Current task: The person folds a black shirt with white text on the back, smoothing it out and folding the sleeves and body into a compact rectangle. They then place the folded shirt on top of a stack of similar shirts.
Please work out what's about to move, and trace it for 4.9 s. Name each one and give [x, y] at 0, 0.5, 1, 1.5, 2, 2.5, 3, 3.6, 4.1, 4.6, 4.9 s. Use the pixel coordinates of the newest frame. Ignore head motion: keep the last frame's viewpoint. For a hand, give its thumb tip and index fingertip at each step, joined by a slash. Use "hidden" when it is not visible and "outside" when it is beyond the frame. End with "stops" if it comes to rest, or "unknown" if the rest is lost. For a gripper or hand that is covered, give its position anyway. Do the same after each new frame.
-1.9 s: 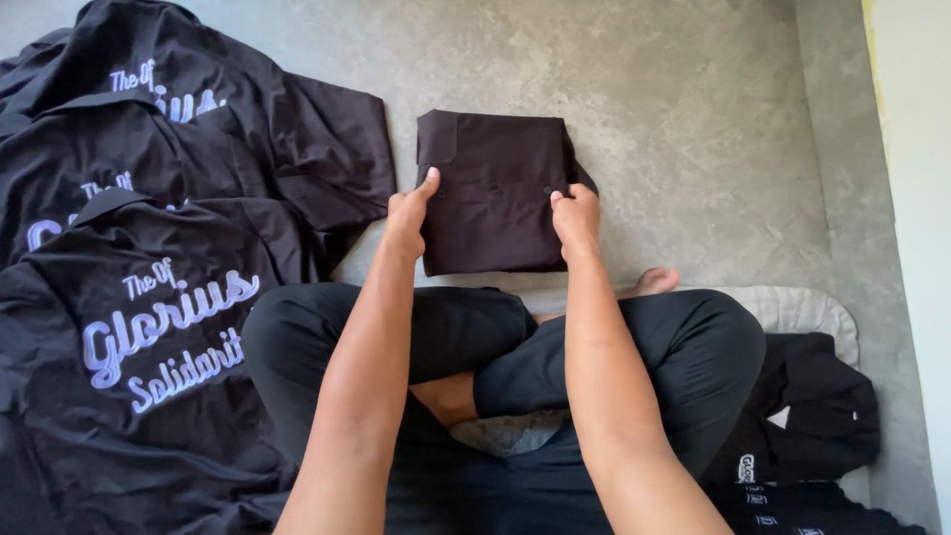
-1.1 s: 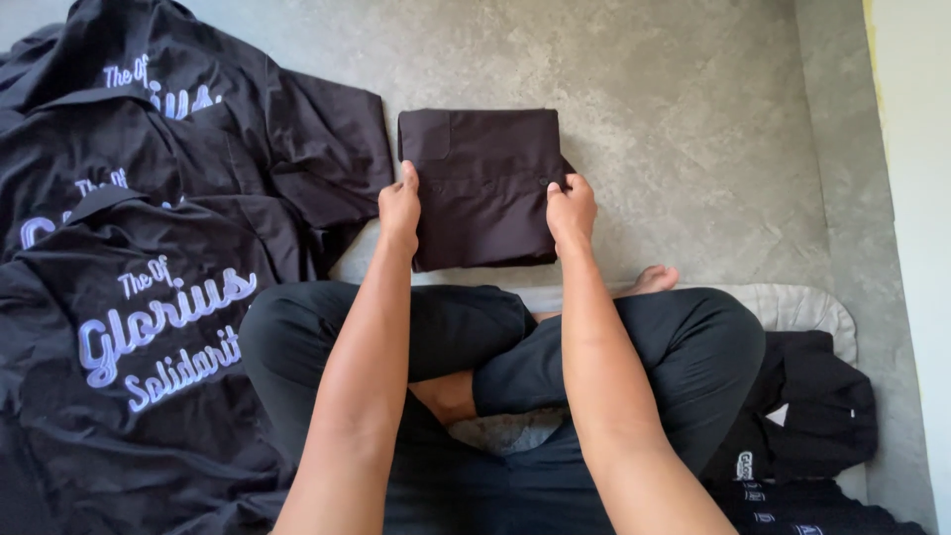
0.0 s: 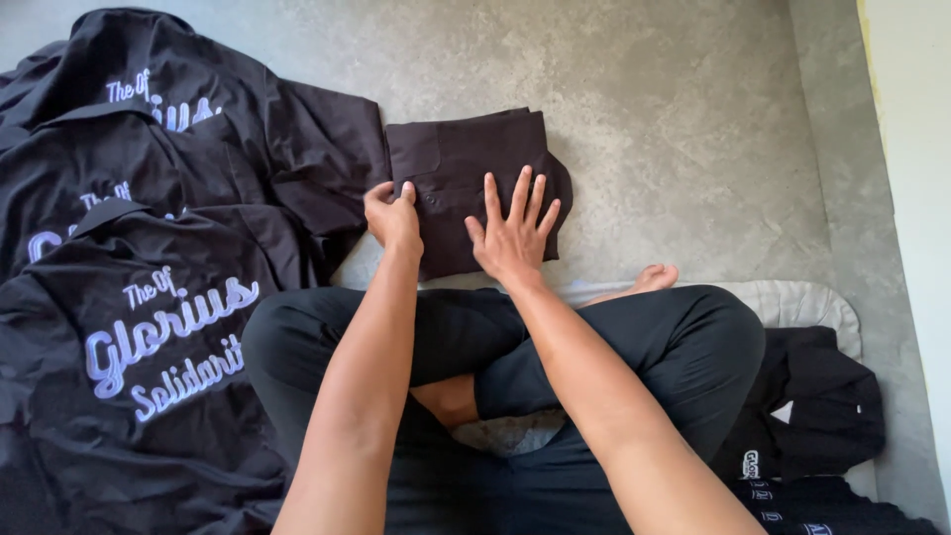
folded black collared shirt: [473, 193] [469, 193] [471, 192] [466, 196] [468, 199] [473, 199] [520, 188] [513, 180] [491, 176] [469, 164] [467, 163]
left hand: [408, 186]/[391, 186] [404, 185]/[389, 181] [398, 188]/[383, 184] [440, 174]/[422, 157] [462, 177]/[442, 146] [455, 191]/[428, 162] [494, 238]/[478, 183] [500, 246]/[470, 181] [514, 291]/[508, 222] [490, 264]/[504, 212] [488, 241]/[500, 207]
right hand: [470, 218]/[489, 175] [534, 186]/[556, 159] [542, 186]/[550, 183] [488, 207]/[507, 164] [458, 237]/[469, 187] [467, 236]/[487, 184] [489, 250]/[509, 203] [504, 213]/[520, 184] [547, 211]/[562, 198] [512, 228]/[549, 208] [506, 229]/[549, 209]

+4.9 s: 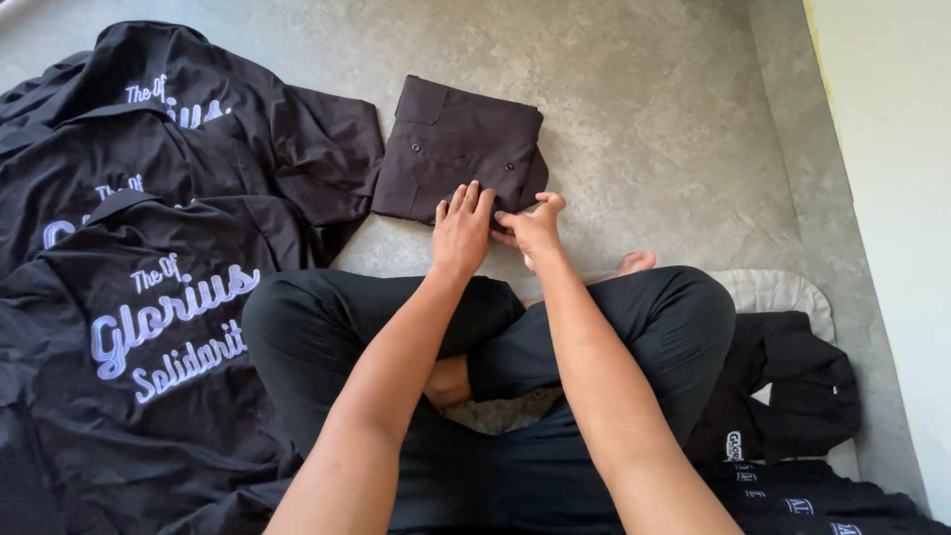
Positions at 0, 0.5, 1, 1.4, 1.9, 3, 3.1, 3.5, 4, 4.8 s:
folded black collared shirt: [459, 153] [459, 151] [462, 169] [478, 184] [471, 211] stops
left hand: [480, 226]/[490, 194] [473, 208]/[476, 185] [440, 170]/[426, 158] [423, 172]/[426, 172] [401, 171]/[406, 174] [409, 160]/[402, 165] [408, 157]/[404, 163] [403, 161]/[404, 166] [403, 163]/[399, 162] [400, 192]/[397, 192]
right hand: [496, 213]/[536, 196] [549, 181]/[562, 187] [541, 180]/[556, 175] [546, 194]/[544, 175] [531, 192]/[555, 161] [535, 157]/[550, 152] [538, 156]/[551, 153] [544, 154]/[539, 155] [541, 156]/[537, 158] [549, 181]/[551, 176]

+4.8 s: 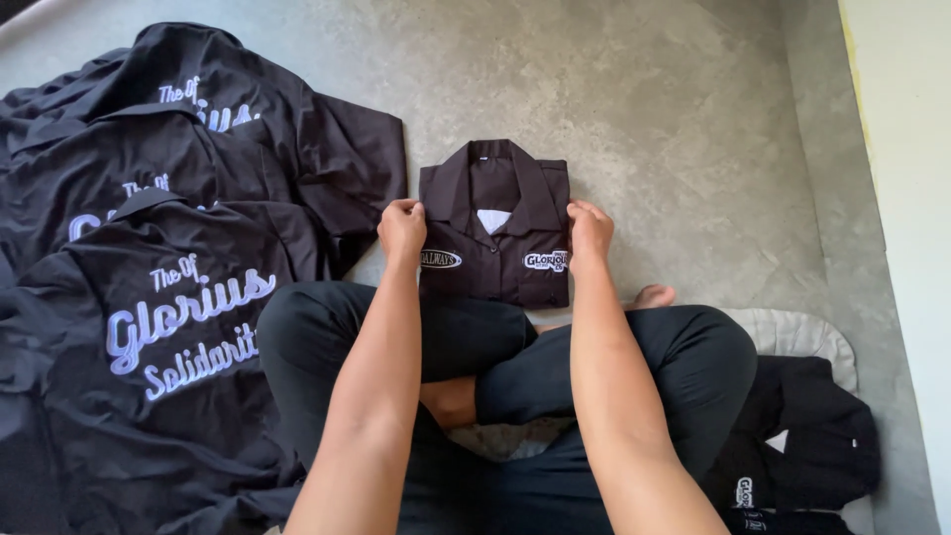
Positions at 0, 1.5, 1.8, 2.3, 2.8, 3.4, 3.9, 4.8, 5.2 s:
folded black collared shirt: [493, 229] [495, 223] [494, 219] [494, 228] [493, 228] [497, 235] [502, 229] [652, 182] [876, 319]
left hand: [418, 208]/[415, 207] [431, 194]/[424, 189] [457, 187]/[448, 166] [484, 201]/[448, 169] [436, 219]/[410, 207] [433, 221]/[421, 212] [443, 217]/[431, 204] [590, 171]/[596, 147] [863, 275]/[891, 241]
right hand: [569, 206]/[570, 201] [546, 193]/[552, 177] [540, 178]/[547, 160] [525, 190]/[548, 165] [569, 220]/[570, 213] [544, 215]/[557, 219] [550, 214]/[558, 215] [728, 191]/[725, 177] [925, 380]/[922, 367]

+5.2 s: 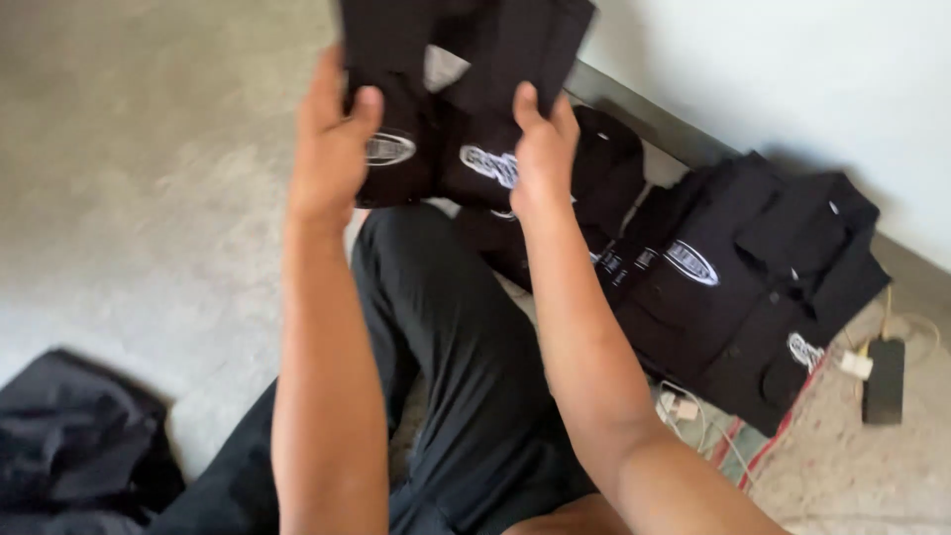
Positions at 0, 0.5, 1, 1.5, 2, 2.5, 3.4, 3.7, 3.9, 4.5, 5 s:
folded black collared shirt: [446, 92] [592, 179] [577, 179] [579, 180] [573, 184] [569, 180] [554, 173] stops
left hand: [376, 91]/[354, 41] [544, 153]/[535, 122] [516, 192]/[491, 140] [509, 206]/[477, 149] [512, 210]/[474, 158] [504, 198]/[476, 167] [532, 282]/[551, 219] [530, 291]/[551, 222] [531, 283]/[548, 224] [540, 234]/[534, 218] [495, 222]/[490, 178]
right hand: [525, 88]/[527, 70] [642, 195]/[649, 184] [620, 193]/[643, 198] [627, 206]/[676, 191] [600, 206]/[658, 209] [595, 197]/[640, 191] [557, 175]/[605, 133] [554, 176]/[603, 132] [555, 176]/[584, 133] [528, 157]/[538, 122] [497, 142]/[508, 103]

